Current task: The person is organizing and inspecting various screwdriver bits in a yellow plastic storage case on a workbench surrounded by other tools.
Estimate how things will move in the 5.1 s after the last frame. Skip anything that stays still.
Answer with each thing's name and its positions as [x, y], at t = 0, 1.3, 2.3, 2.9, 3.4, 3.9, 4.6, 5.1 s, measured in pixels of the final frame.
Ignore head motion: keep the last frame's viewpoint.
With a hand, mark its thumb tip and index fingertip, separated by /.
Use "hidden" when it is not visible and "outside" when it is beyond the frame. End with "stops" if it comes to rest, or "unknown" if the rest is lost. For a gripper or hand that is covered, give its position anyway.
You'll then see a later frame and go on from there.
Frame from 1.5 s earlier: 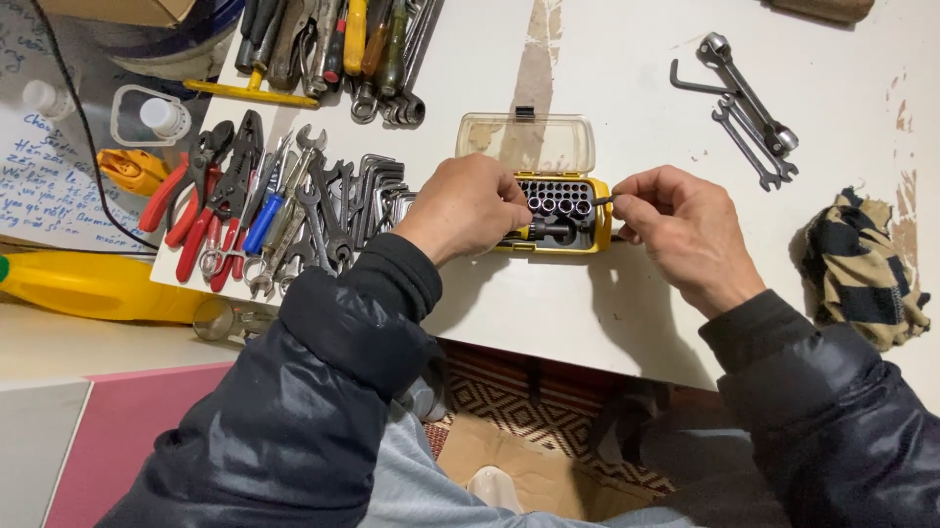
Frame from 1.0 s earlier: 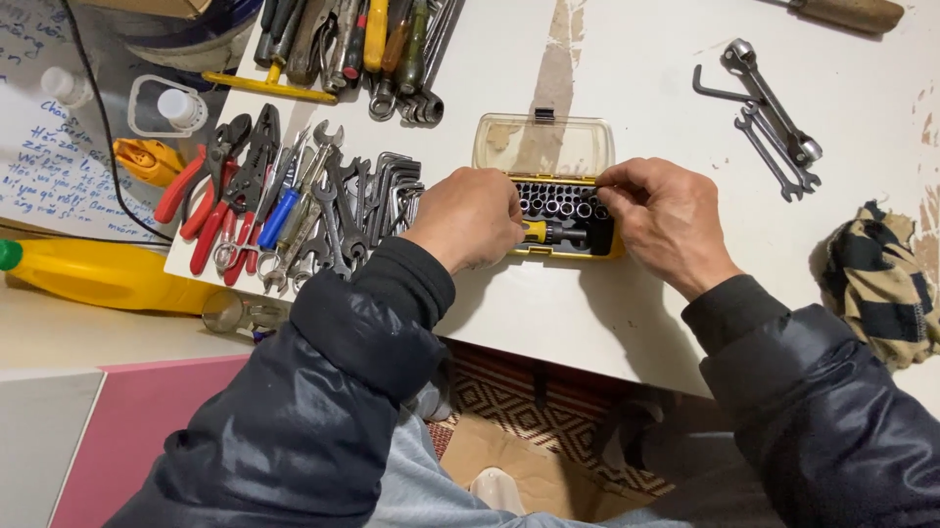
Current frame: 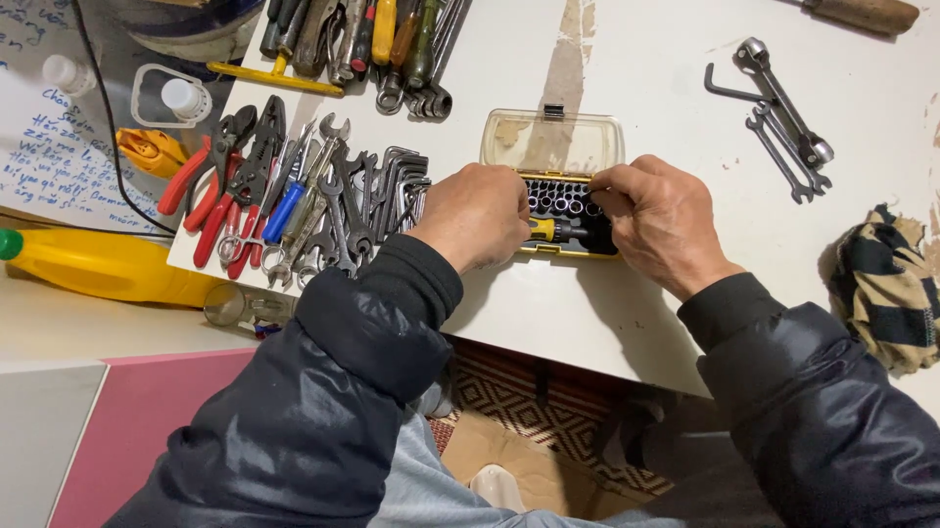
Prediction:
small dark screwdriver bit: hidden [642, 243] [585, 186] hidden hidden hidden hidden [557, 180]
left hand: [513, 222]/[516, 225] [532, 212]/[529, 221] [513, 207]/[514, 222] [506, 202]/[508, 204] [502, 198]/[508, 204] [506, 193]/[516, 189] [528, 174]/[527, 170] [543, 173]/[546, 166]
right hand: [607, 191]/[593, 188] [653, 246]/[645, 236] [600, 185]/[595, 180] [592, 184]/[583, 191] [593, 188]/[583, 191] [600, 196]/[584, 194] [556, 207]/[559, 185] [560, 191]/[560, 181]

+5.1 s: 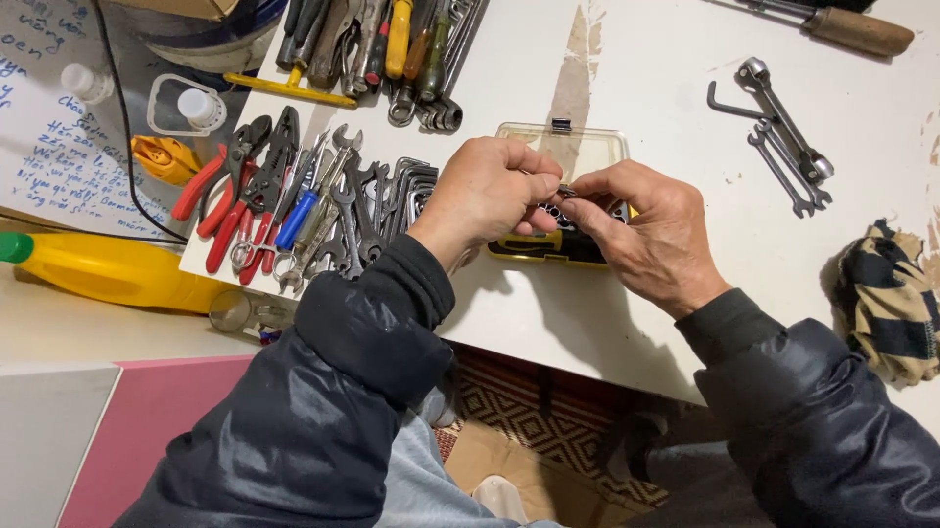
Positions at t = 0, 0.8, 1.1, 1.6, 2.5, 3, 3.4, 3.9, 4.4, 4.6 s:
small dark screwdriver bit: [566, 191] [585, 193] [593, 189] hidden hidden hidden hidden hidden hidden hidden
left hand: [553, 183]/[554, 177] [577, 186]/[580, 177] [548, 182]/[550, 173] [551, 191]/[551, 193] [564, 194]/[554, 206] [566, 194]/[550, 203] [569, 196]/[553, 203] [546, 193]/[546, 208] [552, 198]/[553, 208] [554, 199]/[551, 205]
right hand: [569, 201]/[569, 192] [591, 191]/[593, 182] [601, 190]/[601, 182] [597, 204]/[593, 202] [594, 204]/[595, 209] [597, 207]/[588, 205] [600, 208]/[589, 204] [605, 215]/[587, 207] [613, 212]/[605, 205] [619, 209]/[612, 202]

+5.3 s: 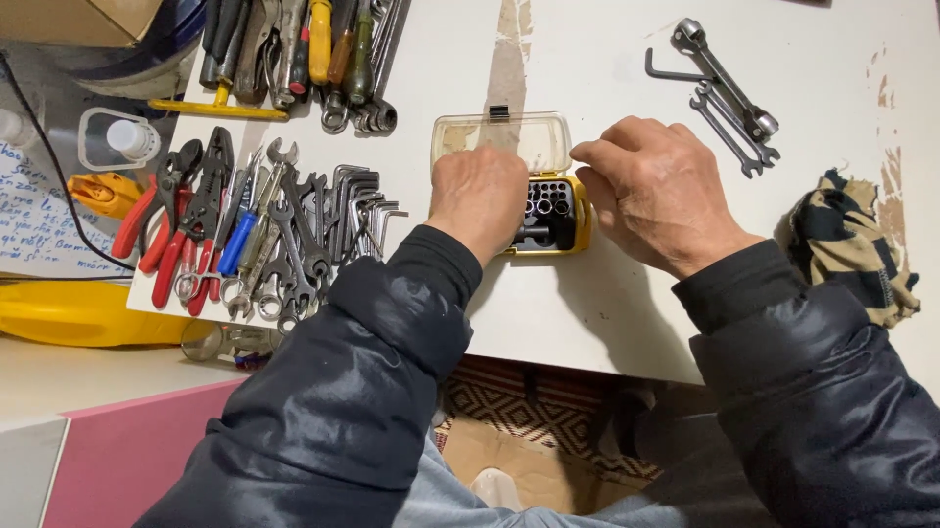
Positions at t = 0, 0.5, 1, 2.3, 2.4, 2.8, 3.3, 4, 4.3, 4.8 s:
left hand: [501, 191]/[498, 193] [491, 175]/[488, 186] [526, 164]/[511, 185] [538, 180]/[534, 194] [537, 180]/[539, 193] [498, 177]/[505, 177] [508, 179]/[497, 189] [502, 182]/[492, 196] [506, 177]/[499, 190] [494, 179]/[483, 187]
right hand: [588, 170]/[575, 157] [597, 167]/[584, 150] [547, 192]/[540, 187] [547, 192]/[541, 170] [554, 186]/[543, 167] [583, 172]/[566, 160] [588, 172]/[578, 160] [586, 173]/[577, 158] [584, 173]/[575, 161] [596, 168]/[586, 154]

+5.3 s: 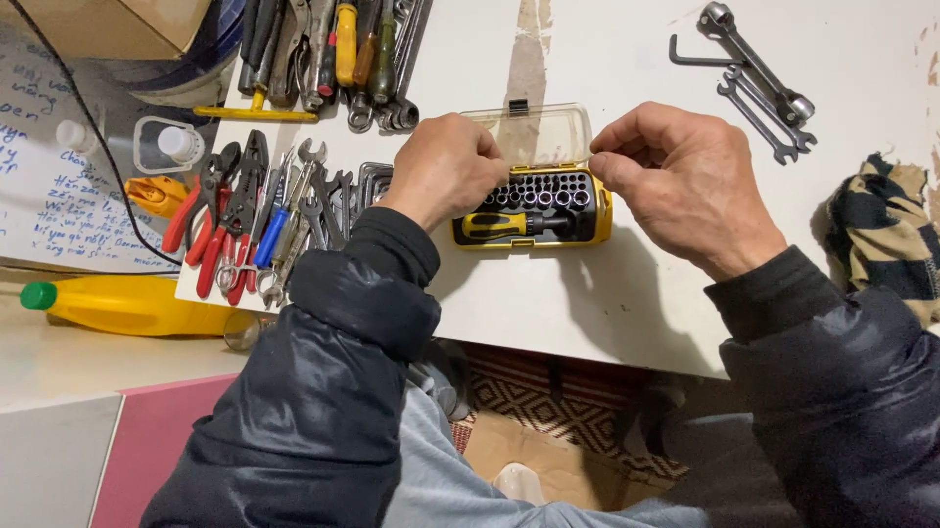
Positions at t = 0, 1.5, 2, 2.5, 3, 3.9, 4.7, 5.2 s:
left hand: [499, 168]/[496, 188] [503, 168]/[503, 179] [479, 162]/[484, 169] [478, 162]/[480, 171] [474, 166]/[478, 173] [483, 179]/[482, 176] [499, 178]/[485, 174] [495, 172]/[485, 176]
right hand: [594, 160]/[596, 161] [576, 179]/[569, 173] [539, 170]/[535, 166] [529, 179]/[527, 175] [531, 182]/[525, 179] [525, 174]/[548, 151] [567, 151]/[599, 141] [701, 223]/[725, 177]

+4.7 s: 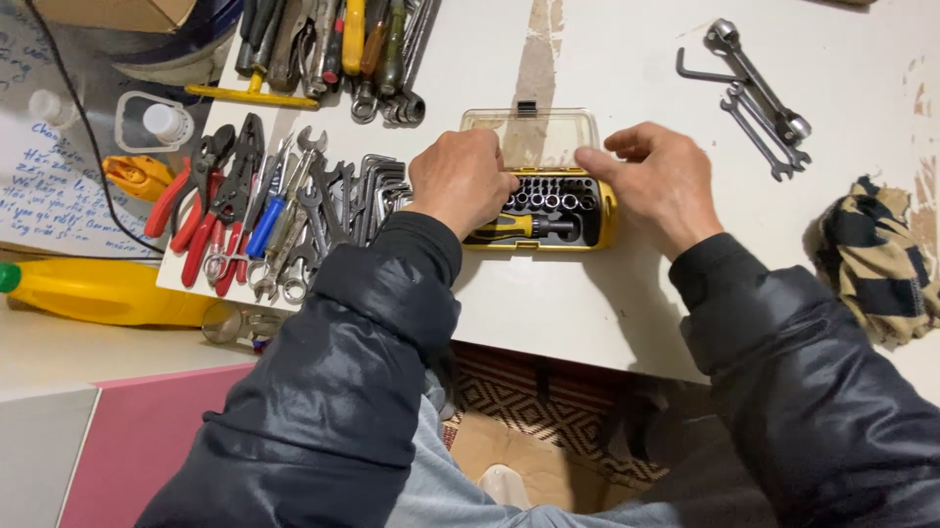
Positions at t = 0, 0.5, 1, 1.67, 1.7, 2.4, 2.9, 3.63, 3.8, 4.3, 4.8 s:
yellow bit case with clear lid: [535, 186] [535, 186] [535, 186] [535, 186] [535, 186] [533, 183] [575, 215] [582, 193] stops
black and tan checked rag: [880, 260] [880, 260] [890, 267] [778, 293] [777, 290] [848, 270] [862, 263] stops
left hand: [509, 177]/[495, 173] [506, 171]/[494, 175] [493, 136]/[500, 152] [518, 148]/[510, 148] [517, 150]/[510, 149] [489, 147]/[458, 174] [508, 194]/[500, 201] [512, 160]/[508, 156] [515, 164]/[510, 158] [526, 200]/[509, 157] [529, 237]/[501, 157]
right hand: [580, 155]/[610, 147] [708, 233]/[730, 190] [868, 268]/[864, 240] [716, 325]/[711, 258] [715, 328]/[707, 261] [770, 240]/[784, 208] [646, 299]/[665, 219] [643, 284]/[670, 204] [648, 275]/[665, 198] [620, 208]/[628, 205] [618, 194]/[625, 197]

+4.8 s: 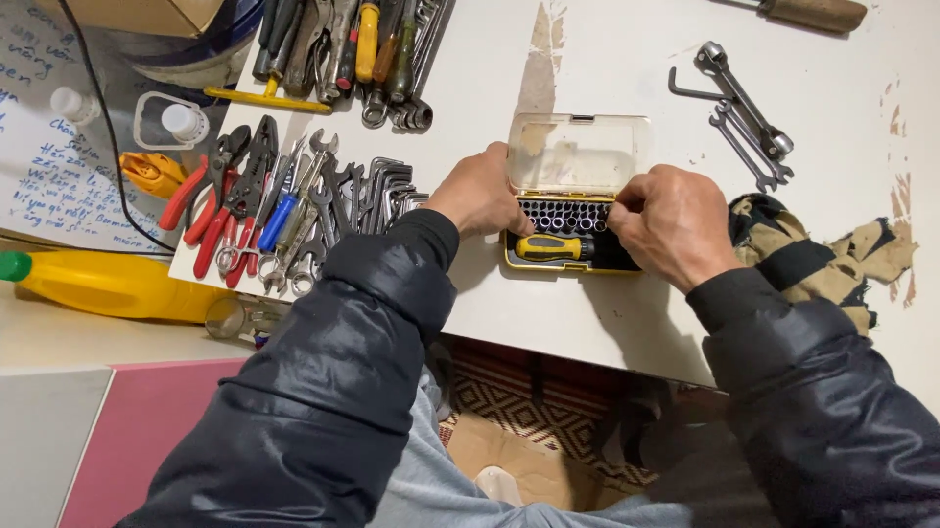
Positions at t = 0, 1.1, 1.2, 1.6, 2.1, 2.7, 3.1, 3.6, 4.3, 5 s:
small metal screwdriver bit: hidden [642, 211] [644, 212] [646, 207] [622, 232] [652, 248] [631, 250] [634, 246] [633, 245] hidden
left hand: [528, 240]/[502, 164] [635, 213]/[635, 218] [639, 212]/[637, 218] [647, 208]/[645, 206] [629, 213]/[629, 232] [596, 222]/[586, 227] [596, 230]/[581, 232] [595, 232]/[581, 229] [562, 239]/[552, 233] [530, 182]/[513, 173]
right hand: [612, 202]/[618, 204] [653, 209]/[644, 201] [654, 206]/[648, 201] [653, 201]/[652, 203] [622, 235]/[631, 228] [654, 258]/[659, 260] [639, 260]/[647, 262] [642, 253]/[640, 238] [638, 253]/[639, 234] [647, 256]/[669, 232]

